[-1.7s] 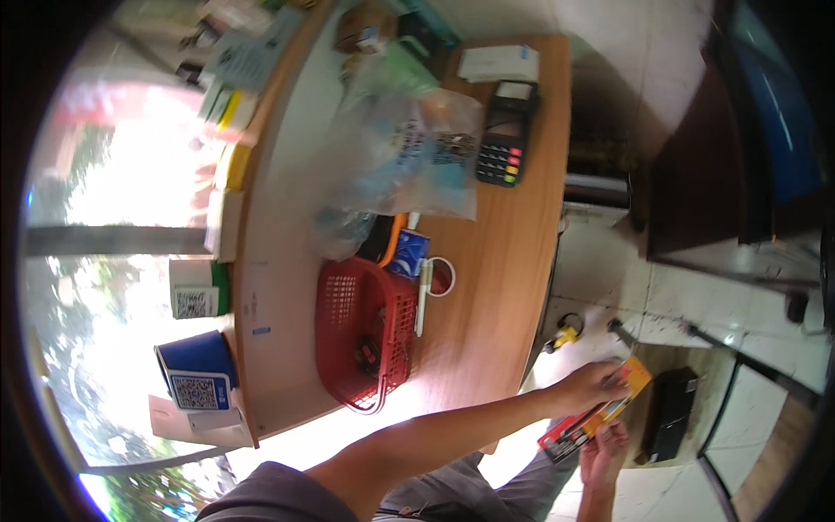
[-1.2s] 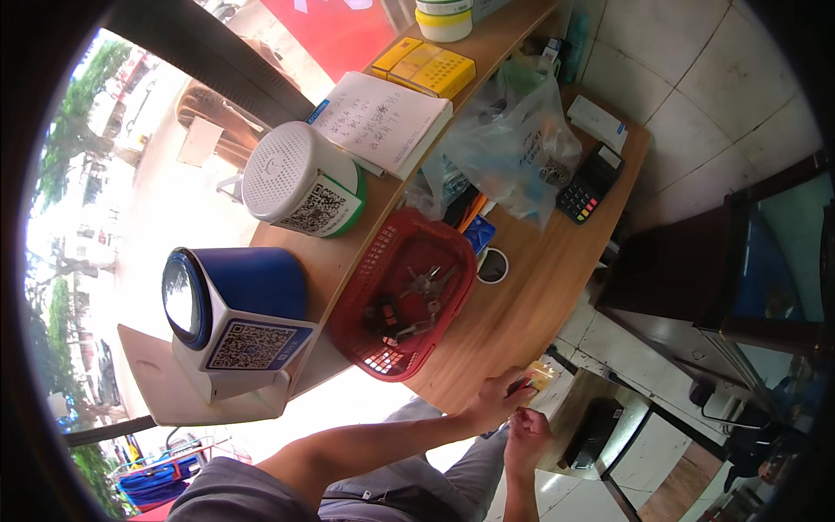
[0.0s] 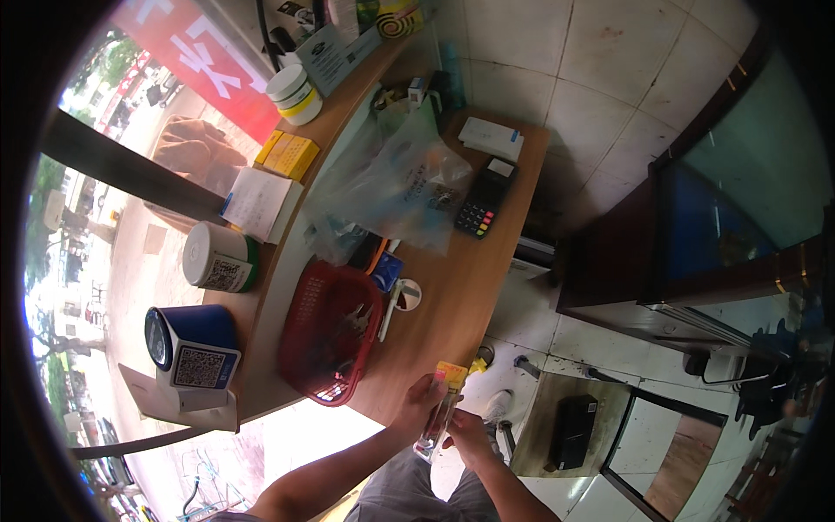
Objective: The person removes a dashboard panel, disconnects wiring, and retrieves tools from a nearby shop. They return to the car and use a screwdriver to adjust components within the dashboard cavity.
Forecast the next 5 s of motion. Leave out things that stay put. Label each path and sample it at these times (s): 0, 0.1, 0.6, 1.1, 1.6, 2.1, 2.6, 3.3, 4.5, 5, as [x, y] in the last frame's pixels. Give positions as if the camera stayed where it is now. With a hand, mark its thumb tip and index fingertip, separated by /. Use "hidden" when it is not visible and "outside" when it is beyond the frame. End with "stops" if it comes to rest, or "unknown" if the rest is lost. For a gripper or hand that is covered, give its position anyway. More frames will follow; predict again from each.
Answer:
yellow and red blister package: [441, 408] [437, 406] [421, 339] [415, 361] [415, 361] hidden hidden hidden hidden hidden
red and black utility knife: [434, 422] [433, 419] [483, 385] [446, 470] outside outside hidden hidden outside hidden
left hand: [441, 385]/[448, 381] [436, 380]/[443, 376] [423, 350]/[404, 323] [438, 448]/[436, 444] outside outside unknown
right hand: [439, 416]/[432, 418] [436, 412]/[428, 418] [483, 388]/[474, 385] [447, 487]/[447, 470] outside outside unknown

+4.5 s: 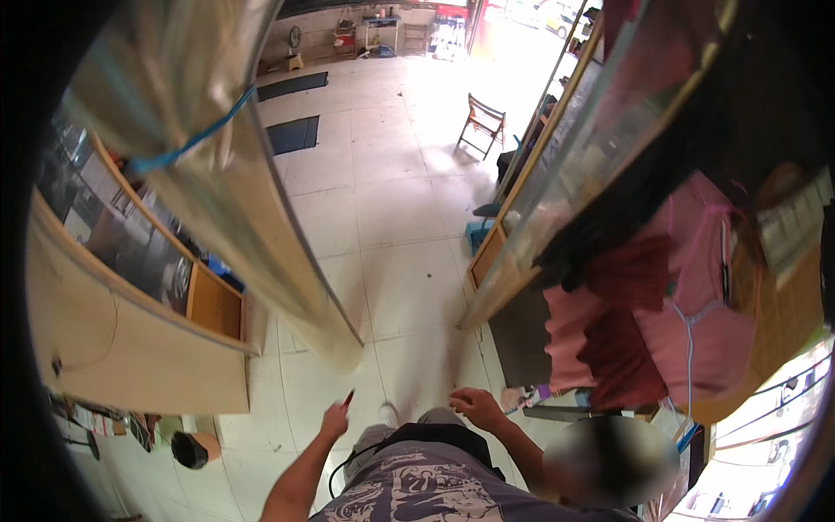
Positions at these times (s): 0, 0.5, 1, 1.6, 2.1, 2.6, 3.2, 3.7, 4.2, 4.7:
red and black utility knife: [347, 401] [309, 224] [279, 232] [228, 190] [155, 183] [141, 202] [83, 237] [80, 244] [75, 225] [70, 228]
left hand: [345, 411]/[346, 409] [311, 230]/[312, 229] [280, 228]/[284, 236] [229, 183]/[235, 190] [156, 179]/[159, 184] [140, 201]/[143, 201] [82, 235]/[85, 235] [79, 245]/[80, 244] [74, 228]/[75, 231] [68, 228]/[71, 234]
right hand: [454, 402]/[452, 397] [408, 195]/[407, 199] [350, 161]/[350, 163] [261, 111]/[265, 110] [208, 134]/[209, 135] [158, 148]/[159, 148] [113, 190]/[113, 191] [80, 226]/[80, 228] [69, 258]/[68, 262] [63, 241]/[64, 243]

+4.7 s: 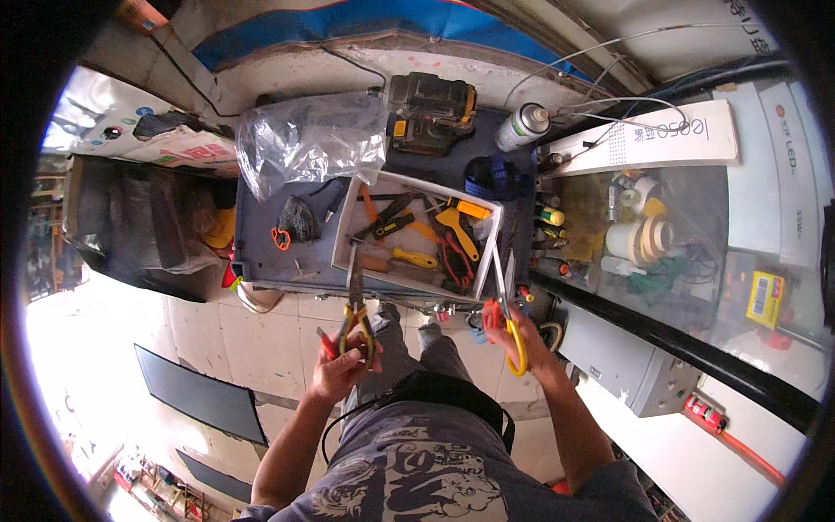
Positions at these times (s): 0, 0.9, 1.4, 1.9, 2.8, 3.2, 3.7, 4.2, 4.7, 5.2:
red and black utility knife: [326, 343] [315, 396] [326, 457] [311, 469] [319, 465] [341, 438] [343, 422] [340, 428] [345, 433] [339, 440]
yellow-handled needle-nose pliers: [355, 311] [339, 373] [335, 441] [313, 461] [317, 449] [344, 419] [337, 413] [328, 420] [334, 427] [327, 432]
red and yellow scissors: [506, 317] [404, 362] [365, 419] [338, 468] [344, 463] [369, 450] [373, 447] [366, 448] stops
thin flat metal strip: hidden hidden hidden hidden [477, 304] [452, 382] [411, 446] [406, 447] [425, 458] [392, 437]
left hand: [354, 351]/[364, 329] [336, 407]/[343, 367] [346, 455]/[345, 433] [323, 465]/[329, 445] [332, 453]/[336, 448] [358, 428]/[364, 427] [354, 416]/[369, 414] [353, 421]/[362, 418] [356, 427]/[366, 427] [350, 432]/[358, 432]
right hand: [484, 322]/[487, 316] [397, 380]/[403, 365] [368, 428]/[370, 410] [357, 461]/[359, 451] [496, 302]/[502, 307] [472, 415]/[481, 413] [440, 466]/[447, 460] [422, 460]/[429, 454] [403, 456]/[413, 455] [398, 436]/[400, 421]

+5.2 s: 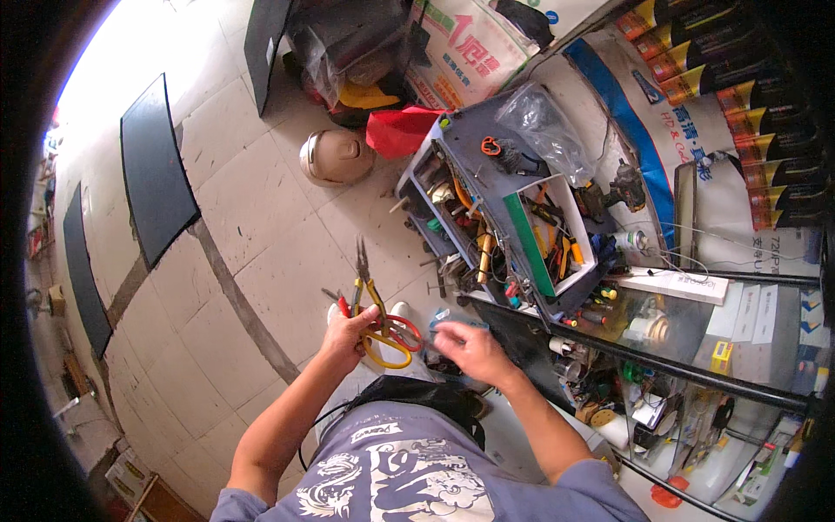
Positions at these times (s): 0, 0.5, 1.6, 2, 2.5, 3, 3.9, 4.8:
red and black utility knife: [343, 305] [321, 302] [135, 295] hidden hidden hidden hidden hidden
yellow-handled needle-nose pliers: [364, 282] [334, 269] [143, 285] [134, 268] [87, 184] [89, 136] hidden hidden
red and yellow scissors: [382, 334] [368, 317] [150, 308] [139, 281] [86, 194] [76, 141] hidden hidden
thin flat metal strip: [424, 338] [438, 305] [192, 88] [171, 66] [138, 67] [126, 41] hidden hidden
left hand: [371, 306]/[372, 315] [340, 290]/[350, 298] [146, 292]/[148, 293] [139, 270]/[140, 270] [88, 186]/[88, 189] [89, 132]/[89, 140] unknown
right hand: [445, 337]/[444, 330] [404, 308]/[399, 297] [344, 265]/[342, 270] [172, 71]/[173, 76] [137, 70]/[137, 71] [127, 41]/[126, 44] unknown

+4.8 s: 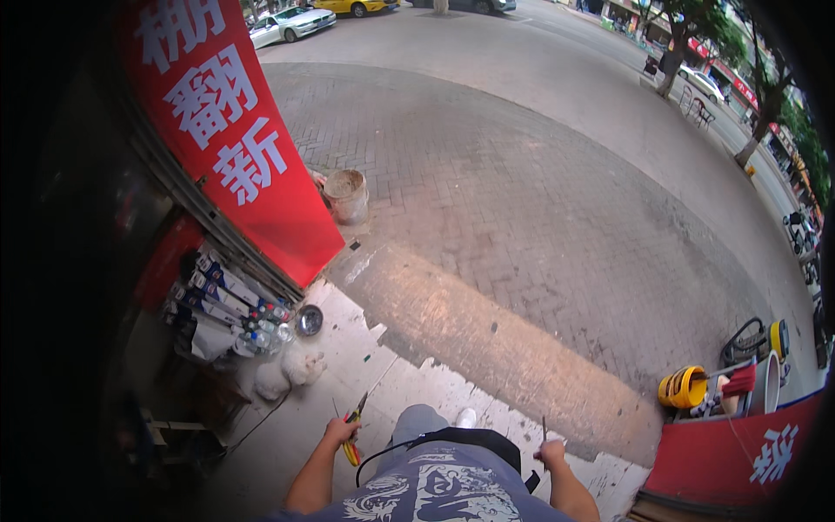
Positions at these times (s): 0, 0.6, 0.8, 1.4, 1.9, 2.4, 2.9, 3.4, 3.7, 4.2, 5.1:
red and black utility knife: hidden hidden hidden hidden [427, 46] [423, 34] [405, 26] [380, 29] hidden hidden hidden
yellow-handled needle-nose pliers: [356, 414] [377, 239] [386, 177] [410, 129] [430, 46] [425, 33] [406, 26] [380, 29] [362, 36] [341, 38] [312, 42]
red and yellow scissors: [350, 448] [371, 259] [380, 191] [409, 131] [434, 49] [429, 35] [412, 26] [385, 29] [368, 35] hidden hidden
thin flat metal strip: [544, 436] [513, 185] [500, 136] [474, 60] [471, 52] [469, 47] [458, 39] [419, 30] [394, 25] [360, 20] [315, 26]
left hand: [360, 425]/[353, 433] [381, 246]/[374, 254] [389, 181]/[383, 188] [413, 130]/[412, 130] [432, 47]/[432, 49] [427, 34]/[428, 35] [409, 26]/[410, 27] [383, 29]/[383, 30] [365, 36]/[366, 36] [348, 41]/[349, 41] [313, 41]/[314, 42]
right hand: [539, 446]/[538, 453] [514, 253]/[515, 260] [503, 220]/[503, 224] [476, 63]/[476, 67] [506, 86]/[505, 87] [471, 46]/[471, 48] [458, 38]/[458, 40] [420, 29]/[421, 30] [407, 33]/[407, 33] [362, 20]/[362, 21] [318, 26]/[318, 28]

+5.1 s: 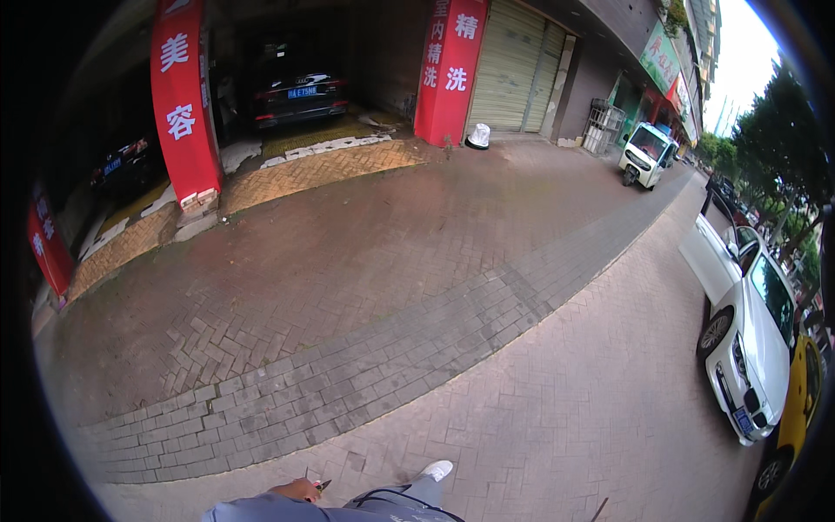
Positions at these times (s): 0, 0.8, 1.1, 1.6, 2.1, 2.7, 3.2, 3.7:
yellow-handled needle-nose pliers: [321, 487] [559, 323] [585, 281] [630, 233] [632, 214] [661, 215] [677, 216] [714, 242]
red and yellow scissors: hidden [553, 332] [581, 284] [629, 234] [632, 214] [648, 208] [672, 211] [709, 236]
thin flat metal strip: [600, 509] [677, 333] [669, 322] [678, 287] [678, 242] [686, 218] [706, 229] [711, 241]
left hand: [321, 495]/[314, 496] [563, 328]/[555, 331] [586, 284]/[582, 283] [631, 235]/[629, 235] [633, 215]/[632, 215] [649, 209]/[648, 209] [675, 215]/[674, 214] [712, 239]/[710, 238]
right hand: outside [678, 338]/[674, 340] [670, 325]/[667, 326] [678, 288]/[676, 288] [679, 242]/[677, 243] [687, 219]/[686, 220] [703, 226]/[702, 227] [708, 236]/[707, 237]

